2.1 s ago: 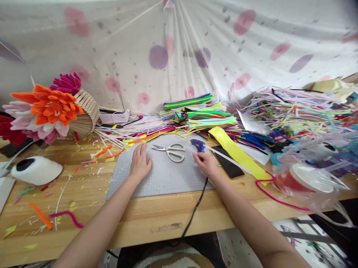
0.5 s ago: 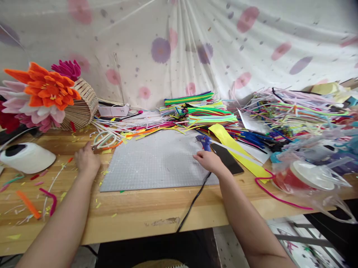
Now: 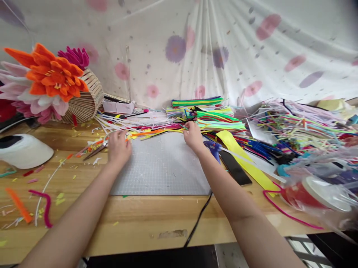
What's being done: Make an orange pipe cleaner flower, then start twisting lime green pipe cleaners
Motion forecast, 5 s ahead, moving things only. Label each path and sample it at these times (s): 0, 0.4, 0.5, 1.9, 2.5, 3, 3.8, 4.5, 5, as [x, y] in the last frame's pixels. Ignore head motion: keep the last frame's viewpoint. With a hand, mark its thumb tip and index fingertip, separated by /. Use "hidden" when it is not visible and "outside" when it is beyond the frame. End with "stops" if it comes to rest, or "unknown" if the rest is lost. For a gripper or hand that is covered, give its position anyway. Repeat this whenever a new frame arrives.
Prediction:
wooden stick basket of pipe cleaner flowers: [60, 91] [60, 91] [60, 91] [60, 91] [60, 91] [60, 91] [47, 90] [61, 98] [56, 92]
green, black and multicolor pipe cleaner bundle: [213, 116] [213, 116] [213, 116] [213, 116] [206, 118] [194, 117] [190, 111] [185, 115] [188, 117]
left hand: [130, 140]/[128, 132] [168, 132]/[167, 133] [175, 130]/[177, 127] [201, 113]/[199, 111] [185, 119]/[185, 120] [174, 127]/[173, 129] [82, 51]/[75, 46] [123, 111]/[115, 108] [109, 98]/[113, 99]
right hand: [185, 129]/[184, 126] [184, 134]/[185, 126] [185, 135]/[185, 129] [186, 136]/[187, 131] [185, 129]/[189, 126] [186, 109]/[184, 111] [177, 116]/[181, 112] [174, 118]/[179, 114] [180, 118]/[183, 117]

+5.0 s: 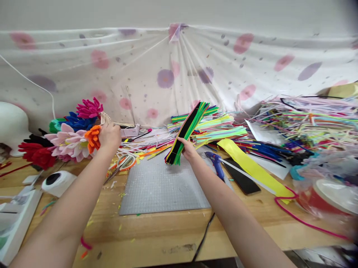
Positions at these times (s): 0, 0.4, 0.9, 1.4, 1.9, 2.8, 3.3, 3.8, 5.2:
green, black and multicolor pipe cleaner bundle: [187, 133] [186, 135] [185, 138] [183, 146] [179, 143] [176, 148] [174, 149] [171, 150] [147, 132]
pastel pipe cleaner bundle: [221, 136] [221, 136] [221, 136] [221, 136] [221, 136] [221, 136] [221, 136] [221, 136] [206, 127]
left hand: [118, 133]/[122, 132] [118, 129]/[119, 126] [172, 155]/[173, 153] [177, 159]/[175, 158] [172, 158]/[170, 155] [172, 157]/[170, 158] [172, 161]/[169, 156] [169, 159]/[169, 154] [146, 140]/[143, 136]
right hand: [178, 138]/[181, 135] [180, 137]/[182, 136] [180, 141]/[183, 140] [181, 153]/[180, 148] [179, 153]/[179, 144] [174, 156]/[178, 147] [172, 158]/[177, 148] [174, 156]/[174, 145] [200, 130]/[194, 123]

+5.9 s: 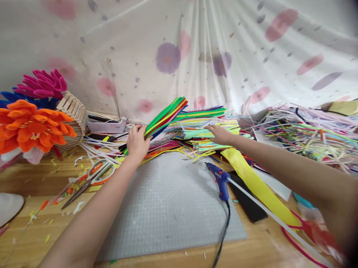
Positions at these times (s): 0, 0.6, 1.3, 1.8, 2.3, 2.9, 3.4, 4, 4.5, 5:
green, black and multicolor pipe cleaner bundle: [158, 124] [184, 125] [193, 129] stops
pastel pipe cleaner bundle: [211, 132] [232, 131] [234, 137] [229, 136] [190, 142] [153, 196] [158, 195] [156, 195] [155, 196] [151, 179]
left hand: [150, 136]/[148, 126] [171, 134]/[171, 125] [180, 137]/[186, 122] [182, 149]/[181, 156] [158, 170]/[153, 161] [156, 198]/[155, 185] [159, 191]/[156, 180] [158, 186]/[147, 178] [159, 188]/[149, 176] [155, 169]/[147, 158]
right hand: [213, 138]/[203, 129] [229, 133]/[221, 126] [223, 142]/[216, 138] [220, 142]/[209, 134] [182, 156]/[169, 141] [149, 174]/[151, 165] [166, 174]/[169, 161] [158, 181]/[160, 183] [159, 182]/[159, 183] [160, 164]/[164, 166]

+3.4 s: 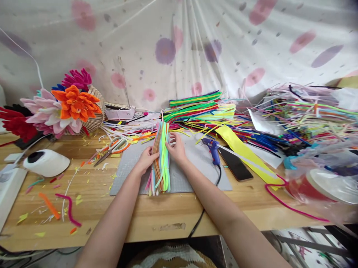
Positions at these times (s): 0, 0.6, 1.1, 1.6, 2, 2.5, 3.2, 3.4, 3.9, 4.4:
pastel pipe cleaner bundle: [160, 158] [159, 159] [159, 159] [154, 145] [156, 148] [152, 151] [153, 152] [153, 153] [131, 143] [138, 148]
pair of light blue pipe cleaners: hidden hidden hidden hidden hidden hidden hidden [162, 153] [185, 134] [173, 156]
left hand: [161, 154]/[159, 149] [160, 152]/[152, 148] [161, 153]/[153, 147] [157, 140]/[151, 132] [161, 142]/[154, 135] [159, 147]/[152, 139] [160, 150]/[153, 136] [161, 151]/[152, 136] [137, 145]/[132, 136] [137, 143]/[137, 138]
right hand: [166, 144]/[169, 134] [160, 149]/[162, 151] [161, 150]/[161, 151] [161, 134]/[163, 135] [159, 140]/[163, 139] [157, 145]/[158, 143] [158, 143]/[160, 143] [160, 142]/[161, 142] [177, 131]/[178, 134] [169, 151]/[171, 145]

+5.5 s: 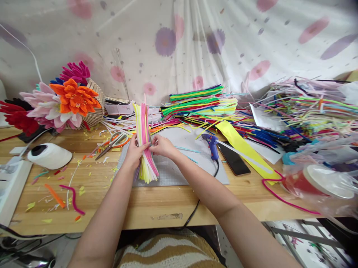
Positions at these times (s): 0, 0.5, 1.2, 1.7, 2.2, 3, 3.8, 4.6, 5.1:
pastel pipe cleaner bundle: [144, 143] [139, 143] [111, 142] [144, 144] [149, 147] [148, 148] [149, 148] [146, 149] [144, 140]
single light blue pipe cleaner: hidden [155, 133] [174, 143] [182, 143] stops
left hand: [151, 143]/[143, 133] [145, 144]/[134, 132] [115, 138]/[107, 135] [142, 139]/[142, 136] [147, 147]/[145, 141] [143, 148]/[145, 141] [144, 153]/[144, 140] [141, 155]/[142, 140] [141, 140]/[141, 129]
right hand: [149, 149]/[152, 146] [162, 135]/[163, 130] [183, 145]/[180, 144] [149, 145]/[150, 138] [154, 148]/[150, 142] [151, 149]/[152, 138] [148, 151]/[151, 134] [150, 149]/[148, 147] [147, 141]/[150, 140]

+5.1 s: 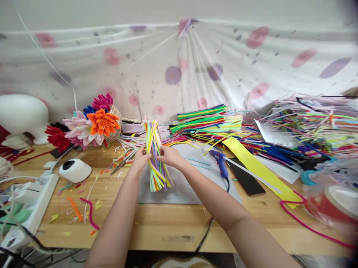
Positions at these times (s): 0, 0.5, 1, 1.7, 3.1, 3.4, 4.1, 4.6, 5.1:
pastel pipe cleaner bundle: [156, 156] [159, 145] [159, 153] [156, 155] [157, 162] [155, 160] [131, 156] [138, 162] [140, 164]
pair of light blue pipe cleaners: [194, 163] [194, 163] [194, 163] [194, 163] [194, 163] [194, 163] [194, 163] [178, 162] [174, 147]
single light blue pipe cleaner: [192, 159] [192, 159] [192, 159] [192, 159] [192, 159] [192, 159] [192, 159] [177, 159] [173, 145]
pair of lime green pipe cleaners: hidden hidden hidden hidden [162, 162] [167, 155] [177, 177] [175, 181] [175, 181]
left hand: [152, 156]/[153, 146] [159, 142]/[156, 137] [158, 155]/[155, 145] [158, 161]/[151, 148] [162, 165]/[158, 158] [159, 164]/[156, 154] [138, 157]/[134, 151] [144, 163]/[142, 156] [144, 167]/[146, 158]
right hand: [158, 157]/[160, 156] [163, 144]/[165, 143] [159, 155]/[159, 153] [159, 160]/[157, 158] [161, 161]/[162, 162] [167, 148]/[167, 150] [174, 181]/[178, 180] [180, 164]/[177, 156] [173, 149]/[174, 152]

